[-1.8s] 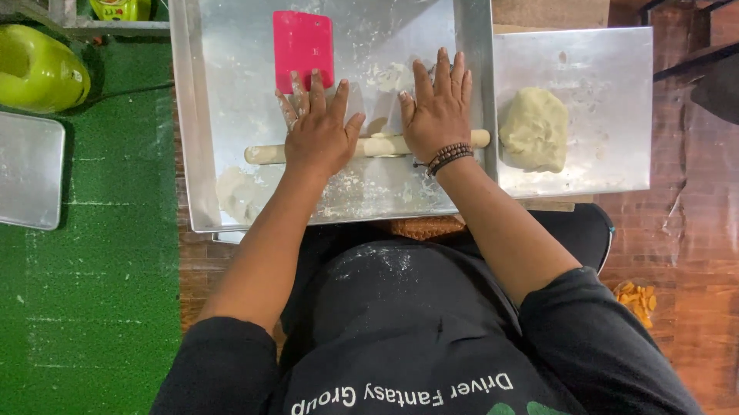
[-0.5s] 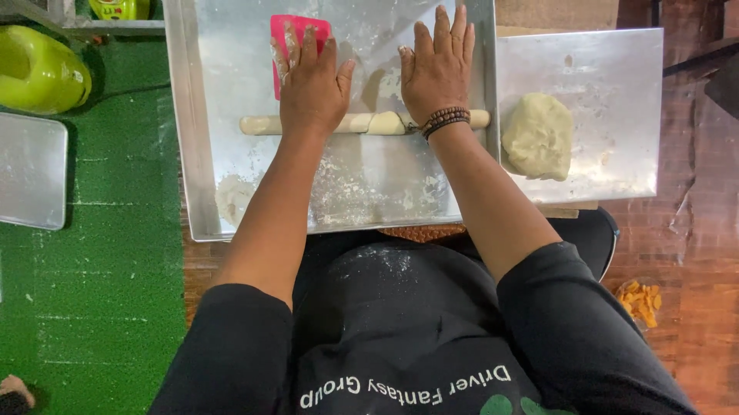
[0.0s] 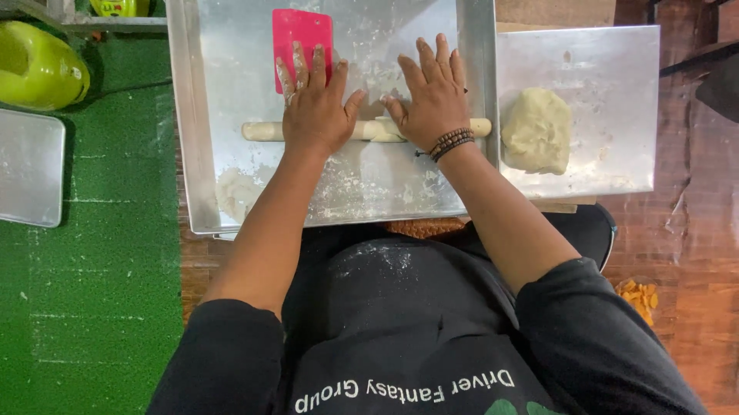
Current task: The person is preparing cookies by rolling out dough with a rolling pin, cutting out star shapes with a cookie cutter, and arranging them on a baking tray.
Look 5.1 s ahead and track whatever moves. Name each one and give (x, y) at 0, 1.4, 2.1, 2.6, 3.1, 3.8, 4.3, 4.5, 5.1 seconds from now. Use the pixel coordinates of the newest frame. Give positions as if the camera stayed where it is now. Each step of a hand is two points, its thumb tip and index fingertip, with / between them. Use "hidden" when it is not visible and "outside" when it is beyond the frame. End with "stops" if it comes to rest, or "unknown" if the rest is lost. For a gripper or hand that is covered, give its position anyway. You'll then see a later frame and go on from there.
wooden rolling pin: (366, 130) (366, 147) (366, 144) (366, 138) (366, 130) (366, 128) (366, 135) (365, 142) (365, 149)
small flattened piece of dough: (386, 130) (389, 144) (386, 140) (387, 137) (386, 131) (386, 136) (388, 135) (384, 141) (383, 146)
left hand: (363, 89)/(342, 60) (368, 129)/(348, 93) (366, 122)/(347, 85) (364, 109)/(346, 74) (359, 90)/(344, 59) (357, 84)/(341, 52) (362, 102)/(345, 67) (363, 114)/(346, 80) (366, 133)/(350, 95)
right hand: (384, 96)/(401, 59) (384, 118)/(403, 79) (393, 100)/(407, 73) (386, 113)/(400, 64) (371, 112)/(385, 66) (380, 137)/(380, 68) (375, 148)/(380, 85) (370, 163)/(385, 93) (381, 169)/(375, 127)

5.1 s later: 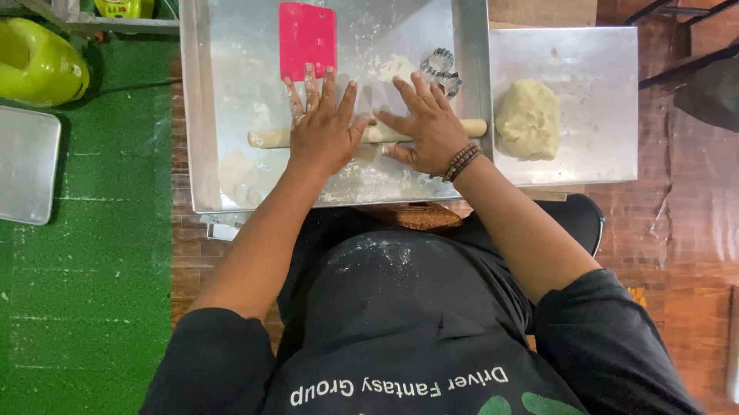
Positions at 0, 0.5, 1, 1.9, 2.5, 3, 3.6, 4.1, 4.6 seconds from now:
wooden rolling pin: (367, 134) (367, 137) (368, 137) (368, 139) (367, 142) (368, 145) (369, 148) (369, 148) (369, 132)
left hand: (368, 117)/(353, 83) (368, 128)/(353, 91) (369, 126)/(354, 91) (369, 132)/(354, 94) (365, 135)/(355, 104) (369, 140)/(360, 106) (371, 147)/(363, 113) (372, 150)/(364, 116) (369, 114)/(359, 80)
right hand: (383, 152)/(376, 114) (381, 131)/(378, 123) (384, 114)/(374, 107) (382, 124)/(375, 111) (384, 125)/(377, 111) (382, 132)/(378, 114) (384, 130)/(376, 110) (387, 126)/(380, 110) (410, 93)/(413, 75)

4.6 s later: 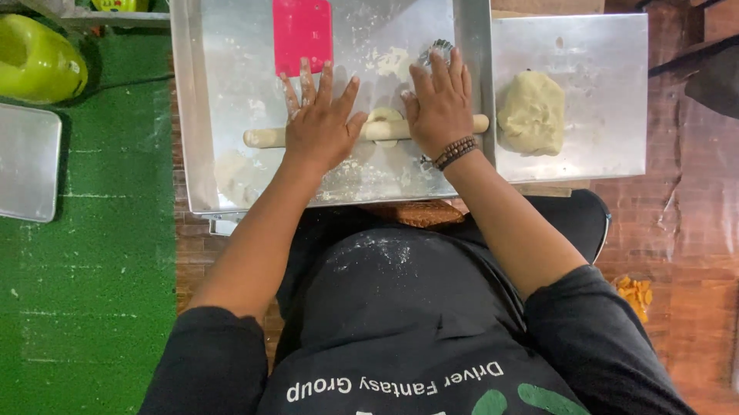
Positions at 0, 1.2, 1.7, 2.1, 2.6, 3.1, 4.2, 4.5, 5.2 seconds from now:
wooden rolling pin: (366, 131) (366, 136) (366, 134) (366, 117) (360, 183) stops
star-shaped metal cookie cutter: (448, 81) (448, 81) (448, 81) (448, 81) (448, 81) (425, 104) (388, 126) stops
left hand: (366, 114)/(356, 79) (362, 128)/(344, 91) (368, 121)/(347, 85) (362, 80)/(342, 52) (367, 171)/(353, 152) (371, 165)/(361, 147) (369, 129)/(369, 130) (371, 128)/(370, 132) (376, 131)/(363, 132)
right hand: (408, 91)/(411, 72) (402, 115)/(410, 83) (391, 125)/(405, 88) (399, 86)/(414, 58) (433, 123)/(444, 97) (418, 114)/(426, 82) (404, 124)/(405, 123) stops

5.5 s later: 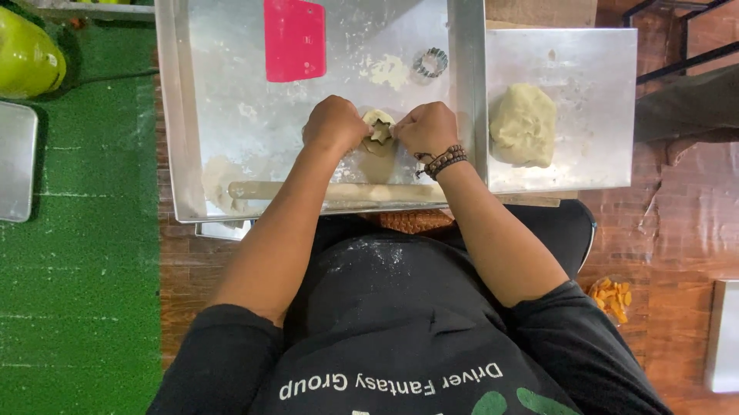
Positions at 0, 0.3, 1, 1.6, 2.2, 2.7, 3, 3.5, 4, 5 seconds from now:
pink plastic dough scraper: (294, 40) (294, 40) (294, 40) (294, 40) (294, 40) (294, 40) (294, 40) (294, 40) (302, 48) (300, 73)
star-shaped metal cookie cutter: (381, 131) (380, 131) (382, 131) (381, 131) (377, 132) (375, 131) (442, 112) (450, 148) stops
left hand: (370, 137)/(355, 136) (368, 135)/(356, 135) (365, 136)/(369, 125) (363, 134)/(369, 127) (354, 137)/(357, 119) (355, 141)/(359, 124) (355, 143)/(358, 127) (295, 74)/(283, 72) (323, 76)/(274, 49) (363, 122)/(371, 114)
right hand: (401, 127)/(398, 131) (403, 131)/(398, 129) (390, 143)/(385, 119) (388, 143)/(385, 123) (374, 144)/(383, 120) (378, 143)/(387, 124) (428, 120)/(448, 106) (620, 124)/(621, 125) (432, 151)/(429, 140) (383, 125)/(383, 117)

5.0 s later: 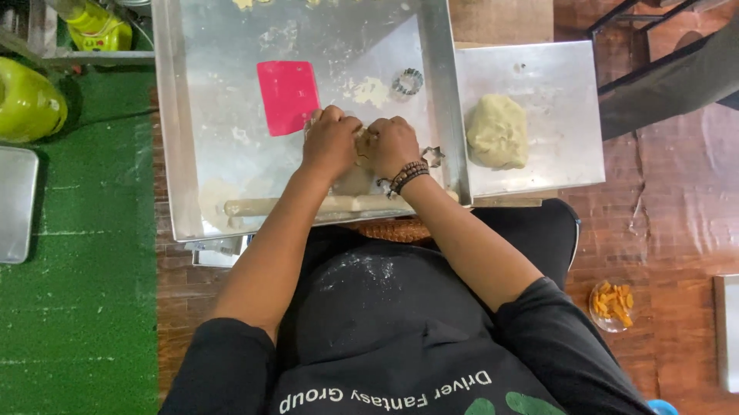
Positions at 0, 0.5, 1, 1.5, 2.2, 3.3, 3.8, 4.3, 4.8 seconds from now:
pink plastic dough scraper: (289, 97) (289, 97) (289, 97) (289, 97) (289, 97) (268, 69) (421, 153) (398, 160) (395, 151)
small flattened piece of dough: (363, 145) (363, 150) (365, 153) (360, 161) (359, 172) (322, 168) stops
left hand: (350, 139)/(357, 130) (351, 135)/(355, 132) (352, 141)/(355, 139) (349, 167)/(353, 166) (362, 179)/(362, 161) (258, 109)/(261, 86) (389, 198)/(380, 197) (318, 167)/(316, 186) (315, 168)/(314, 186)
right hand: (369, 140)/(369, 133) (376, 139)/(371, 136) (382, 146)/(375, 141) (379, 173)/(371, 168) (377, 173)/(368, 171) (400, 152)/(394, 151) (417, 147)/(435, 137) (398, 157)/(419, 129) (398, 149)/(419, 122)

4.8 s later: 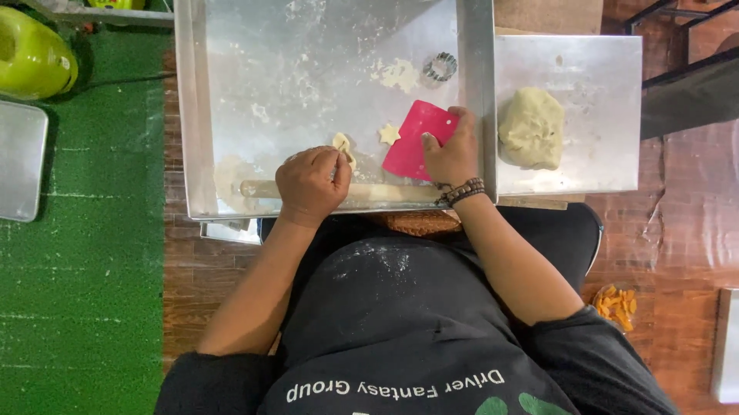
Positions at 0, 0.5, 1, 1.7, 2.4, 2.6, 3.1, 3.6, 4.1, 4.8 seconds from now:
pink plastic dough scraper: (420, 141) (406, 130) (391, 116) (291, 6) outside outside outside (301, 38) (261, 22) outside
star-shaped dough cookie: (389, 134) (385, 130) (370, 115) (274, 10) outside (247, 0) (252, 1) outside outside outside
left hand: (336, 153)/(333, 172) (336, 148)/(333, 170) (275, 84)/(266, 67) (290, 88)/(263, 71) (295, 85)/(270, 65) (291, 81)/(265, 61) (295, 84)/(268, 66) (276, 85)/(265, 63) (265, 95)/(251, 77) (266, 93)/(258, 83)
right hand: (423, 139)/(448, 111) (409, 128)/(433, 102) (399, 109)/(420, 90) (297, 2)/outside outside outside outside (307, 32)/(332, 23) (281, 13)/(287, 38) outside

